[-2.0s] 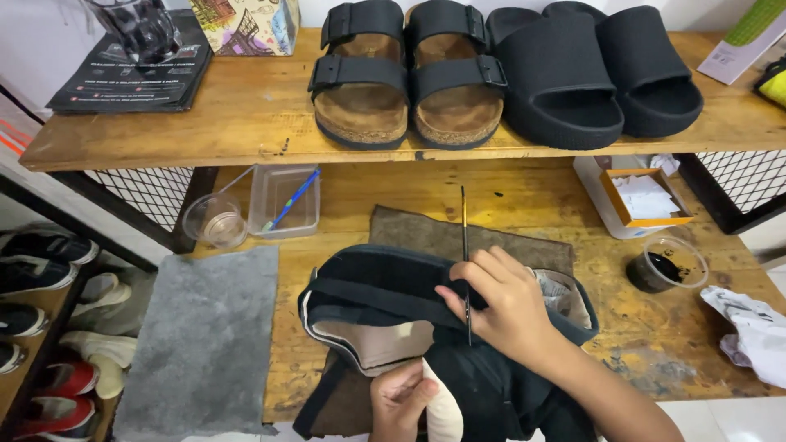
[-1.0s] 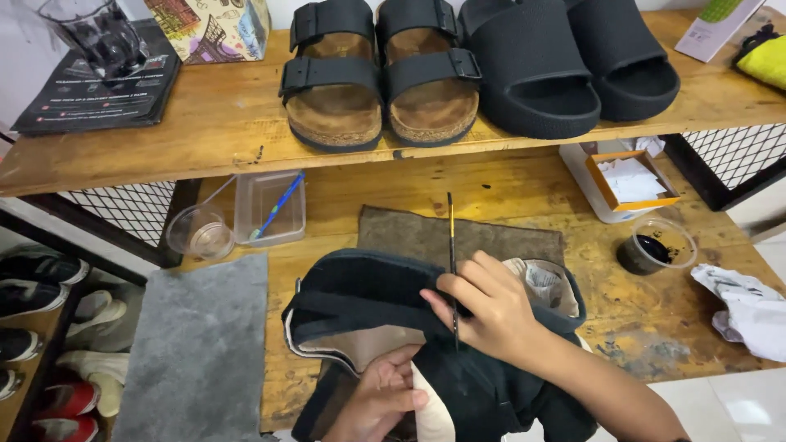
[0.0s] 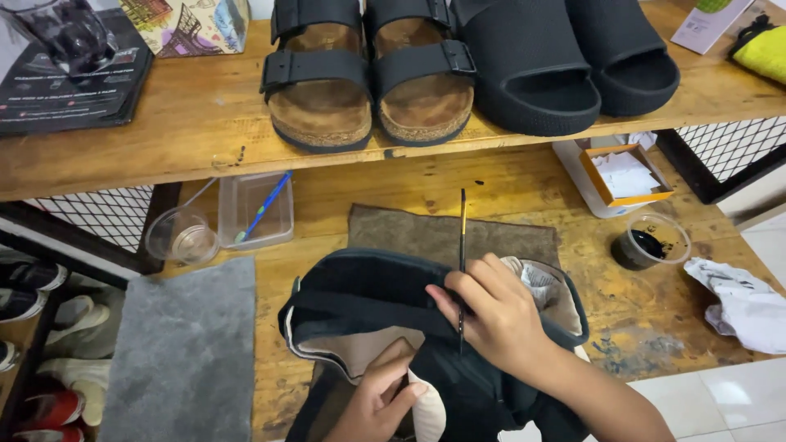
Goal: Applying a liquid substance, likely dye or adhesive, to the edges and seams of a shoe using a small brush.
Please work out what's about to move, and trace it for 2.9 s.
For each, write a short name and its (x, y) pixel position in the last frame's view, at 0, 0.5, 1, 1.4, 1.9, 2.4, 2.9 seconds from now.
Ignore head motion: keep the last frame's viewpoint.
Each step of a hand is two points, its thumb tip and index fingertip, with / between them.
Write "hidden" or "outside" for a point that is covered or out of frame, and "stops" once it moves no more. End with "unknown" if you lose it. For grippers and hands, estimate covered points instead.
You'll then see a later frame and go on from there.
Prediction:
dark green fabric bag with beige lining: (432, 344) (428, 339) (431, 344) (439, 353) (456, 362) (453, 354) (446, 338)
thin black paintbrush: (462, 270) (454, 255) (437, 256) (444, 265) (475, 275) (491, 281) (512, 287)
left hand: (428, 378)/(444, 364) (418, 374)/(429, 335) (397, 371)/(410, 347) (397, 364)/(414, 337) (435, 393)/(440, 359) (448, 390)/(460, 370) (447, 385)/(462, 355)
right hand: (430, 288)/(452, 290) (425, 271)/(447, 273) (421, 274)/(438, 278) (434, 285)/(448, 288) (451, 301)/(472, 302) (458, 302)/(479, 296) (472, 286)/(491, 288)

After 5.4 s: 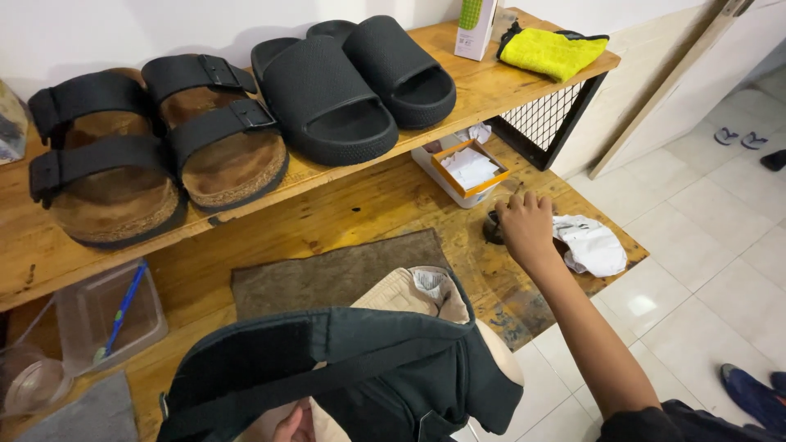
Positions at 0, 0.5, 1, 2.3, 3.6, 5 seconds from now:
dark green fabric bag with beige lining: hidden hidden (345, 371) outside hidden (302, 415)
right hand: (521, 224)/(507, 209) (519, 220)/(507, 206) (541, 223)/(518, 193) (483, 364)/(465, 346) (398, 330)/(383, 297) (455, 392)/(437, 333)

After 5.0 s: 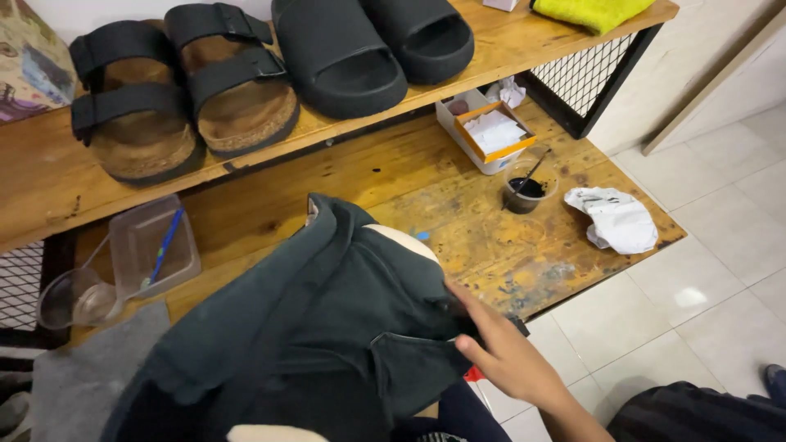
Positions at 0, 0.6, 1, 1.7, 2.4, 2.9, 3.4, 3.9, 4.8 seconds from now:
dark green fabric bag with beige lining: (313, 338) (312, 350) (329, 337) (316, 345) (307, 353) (319, 343) (345, 341) (330, 335) (325, 344)
right hand: (454, 333)/(446, 282) (420, 352)/(411, 329) outside/(389, 375) (335, 418)/(351, 396) (367, 387)/(358, 389) (370, 425)/(365, 399) (409, 405)/(394, 399) (417, 328)/(400, 329) (416, 298)/(405, 297)

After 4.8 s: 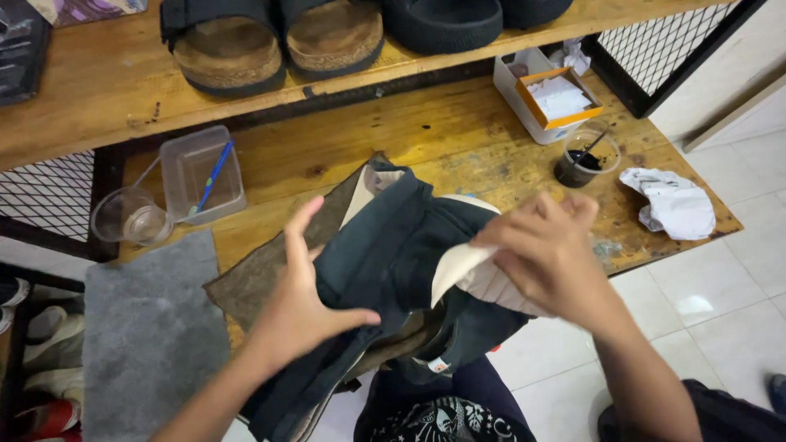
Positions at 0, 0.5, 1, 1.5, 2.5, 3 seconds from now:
dark green fabric bag with beige lining: (391, 285) (395, 279) (406, 283) (425, 281) (437, 275) (446, 270)
left hand: (383, 316)/(320, 201) (340, 250)/(344, 215) (373, 312)/(348, 284) (411, 337)/(417, 303) (466, 342)/(450, 286) (481, 309)/(473, 284)
right hand: (484, 252)/(475, 249) (477, 240)/(470, 221) (501, 284)/(488, 277) (535, 324)/(523, 323) (544, 301)/(543, 299) (557, 271)/(555, 270)

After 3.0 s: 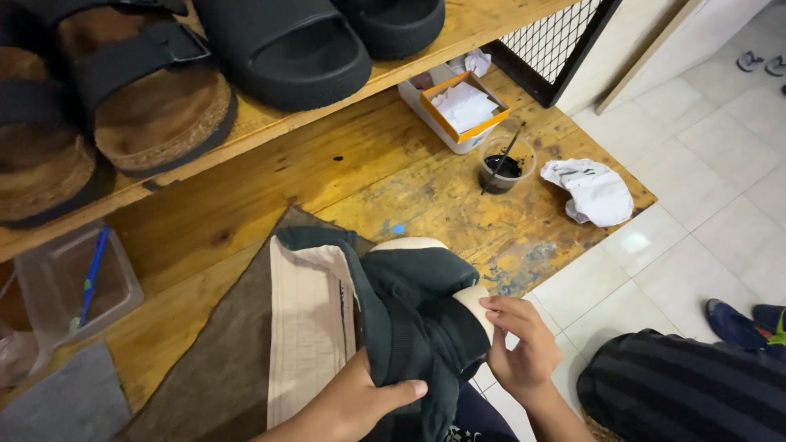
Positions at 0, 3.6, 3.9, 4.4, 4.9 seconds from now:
dark green fabric bag with beige lining: (381, 338) (402, 321) (402, 317) (407, 311) (406, 303)
left hand: (426, 377)/(416, 336) (433, 390)/(396, 315) (458, 364)/(443, 313) (459, 357)/(441, 320) (458, 339)/(452, 282)
right hand: (495, 314)/(492, 317) (508, 334)/(520, 341) (507, 331)/(517, 329) (521, 339)/(533, 334) (575, 247)/(573, 258)

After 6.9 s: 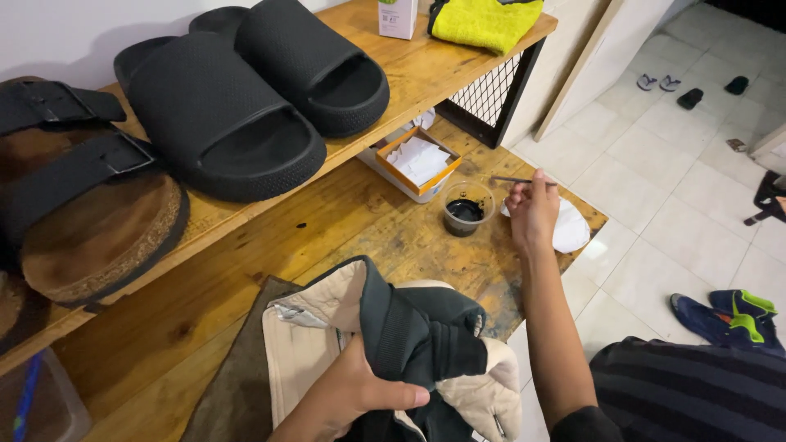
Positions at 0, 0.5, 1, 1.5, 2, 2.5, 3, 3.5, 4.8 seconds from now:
dark green fabric bag with beige lining: (391, 356) (391, 359) (393, 367) (397, 362) (402, 351) (407, 344) (413, 349) (415, 343) (403, 311)
thin black paintbrush: (522, 180) (546, 183) (577, 362) (578, 343) (565, 322) (564, 307) (549, 281) (586, 254) (506, 178)
left hand: (426, 390)/(405, 314) (421, 396)/(399, 318) (417, 399)/(361, 308) (411, 383)/(409, 347) (421, 341)/(427, 348) (422, 325)/(427, 342) (422, 325)/(421, 320) (423, 311)/(411, 313) (417, 332)/(409, 319)
right hand: (540, 170)/(537, 185) (558, 191)/(552, 184) (488, 380)/(540, 386) (488, 360)/(538, 367) (493, 352)/(536, 352) (497, 349)/(536, 341) (483, 334)/(520, 314) (614, 280)/(600, 255) (491, 180)/(492, 189)

